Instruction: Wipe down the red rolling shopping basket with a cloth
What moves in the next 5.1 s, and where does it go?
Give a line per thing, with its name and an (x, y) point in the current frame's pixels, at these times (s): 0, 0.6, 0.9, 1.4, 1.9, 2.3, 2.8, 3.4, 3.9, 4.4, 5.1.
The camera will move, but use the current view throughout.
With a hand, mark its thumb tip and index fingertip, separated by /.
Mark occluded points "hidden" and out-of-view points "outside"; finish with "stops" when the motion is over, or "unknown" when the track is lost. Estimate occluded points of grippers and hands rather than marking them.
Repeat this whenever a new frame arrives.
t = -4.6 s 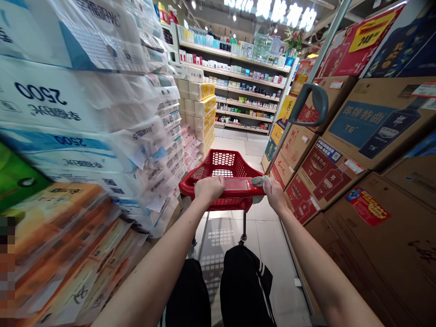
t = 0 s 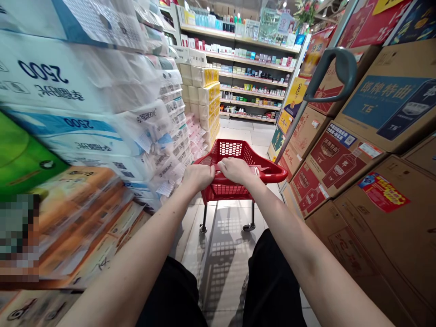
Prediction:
small grey-white cloth: (238, 164) (242, 164) (252, 163) (264, 170) (275, 186) (264, 171) (237, 168) (235, 166) (230, 167) (224, 169) (238, 167)
left hand: (214, 168)/(207, 175) (220, 169)/(215, 176) (221, 168)/(216, 175) (219, 168)/(213, 175) (217, 168)/(211, 176) (217, 169)/(211, 176) (216, 169)/(211, 176) (219, 170)/(214, 177) stops
right hand: (221, 164)/(224, 168) (244, 160)/(246, 169) (258, 159)/(260, 165) (265, 169)/(268, 173) (276, 169)/(278, 174) (266, 167)/(267, 170) (240, 167)/(240, 169) (234, 163)/(238, 171) (230, 164)/(234, 171) (224, 170)/(227, 174) (245, 173)/(241, 167)

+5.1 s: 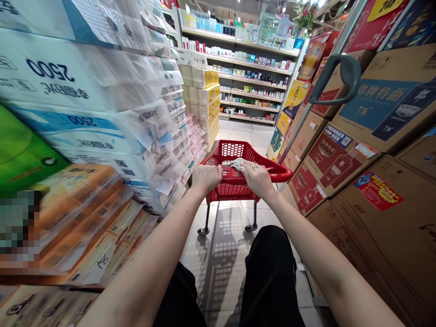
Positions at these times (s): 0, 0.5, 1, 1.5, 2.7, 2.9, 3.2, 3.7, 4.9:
red rolling shopping basket: (234, 171) (235, 171) (234, 171) (237, 172) (242, 172) stops
small grey-white cloth: (237, 164) (230, 168) (230, 167) (250, 189) (244, 167) (243, 168) (243, 166) (238, 168) (250, 166)
left hand: (220, 167)/(214, 174) (219, 167)/(214, 174) (221, 167)/(215, 174) (228, 168)/(222, 176) (233, 168)/(227, 176) stops
right hand: (244, 170)/(240, 165) (235, 162)/(236, 168) (234, 158)/(236, 166) (244, 159)/(246, 162) (248, 160)/(251, 166) (248, 159)/(251, 165) (247, 159)/(251, 165) (242, 162)/(245, 165) (252, 158)/(255, 164)

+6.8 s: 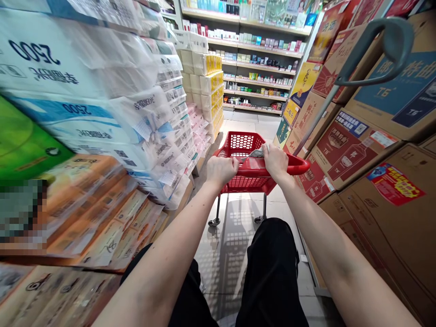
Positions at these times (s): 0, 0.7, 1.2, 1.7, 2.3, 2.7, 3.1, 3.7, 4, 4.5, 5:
red rolling shopping basket: (245, 163) (245, 162) (250, 163) (254, 162) (250, 162) (246, 162) (247, 162) (249, 161) (250, 162) (252, 163) (257, 161)
small grey-white cloth: (257, 153) (259, 153) (260, 154) (252, 159) (239, 159) (235, 155) (266, 156) (279, 160) (281, 159) stops
left hand: (235, 158)/(229, 166) (233, 158)/(227, 166) (233, 159)/(226, 167) (234, 156)/(227, 164) (230, 157)/(223, 165) (227, 156)/(220, 165) (226, 157)/(219, 165) (227, 157)/(220, 165) (228, 156)/(220, 165) (228, 157)/(220, 164) (232, 154)/(223, 161)
right hand: (264, 145)/(267, 151) (258, 151)/(261, 157) (259, 151)/(262, 158) (256, 155)/(255, 154) (242, 152)/(244, 156) (238, 163)/(234, 157) (275, 159)/(271, 158) (285, 162)/(286, 162) (287, 161)/(286, 161) (288, 161)/(285, 160) (288, 157)/(285, 159)

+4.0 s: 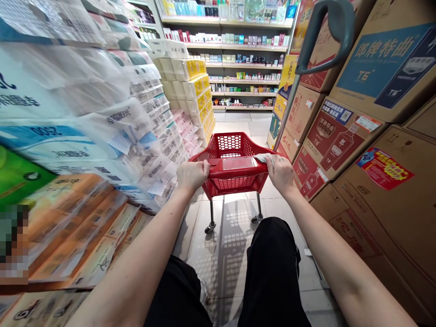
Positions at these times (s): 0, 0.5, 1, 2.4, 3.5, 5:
red rolling shopping basket: (232, 164) (236, 165) (242, 163) (237, 163) (230, 166) (223, 171)
small grey-white cloth: (262, 158) (264, 158) (266, 158) (234, 159) (216, 163) (214, 168)
left hand: (207, 162)/(202, 171) (208, 162)/(203, 170) (212, 159)/(207, 167) (216, 158)/(211, 166) (209, 161)/(206, 170) (212, 169)/(209, 179)
right hand: (268, 160)/(269, 159) (269, 159)/(268, 158) (269, 156)/(268, 157) (237, 154)/(240, 156) (217, 162)/(219, 161) (215, 169)/(220, 174)

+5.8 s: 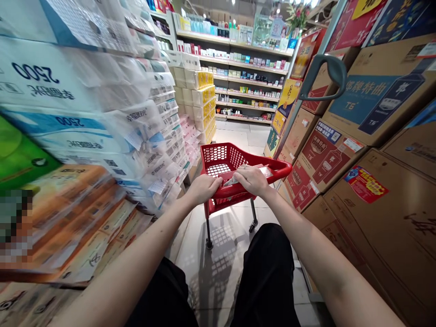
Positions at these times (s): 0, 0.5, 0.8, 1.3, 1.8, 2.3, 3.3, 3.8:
red rolling shopping basket: (232, 177) (222, 178) (222, 178) (225, 179) stops
small grey-white cloth: (231, 181) (222, 185) (221, 181) (228, 193) (236, 207) (236, 198) (236, 182) (235, 179)
left hand: (221, 178)/(216, 191) (215, 177)/(213, 192) (215, 178)/(214, 193) (212, 178)/(215, 187) (219, 181)/(223, 189) (221, 176)/(226, 179) (225, 178)/(230, 184) (226, 179)/(230, 187)
right hand: (234, 174)/(236, 181) (223, 188)/(221, 184) (220, 182)/(225, 187) (218, 189)/(222, 190) (223, 181)/(228, 187) (227, 187)/(227, 186) (239, 177)/(241, 181) (237, 176)/(240, 180)

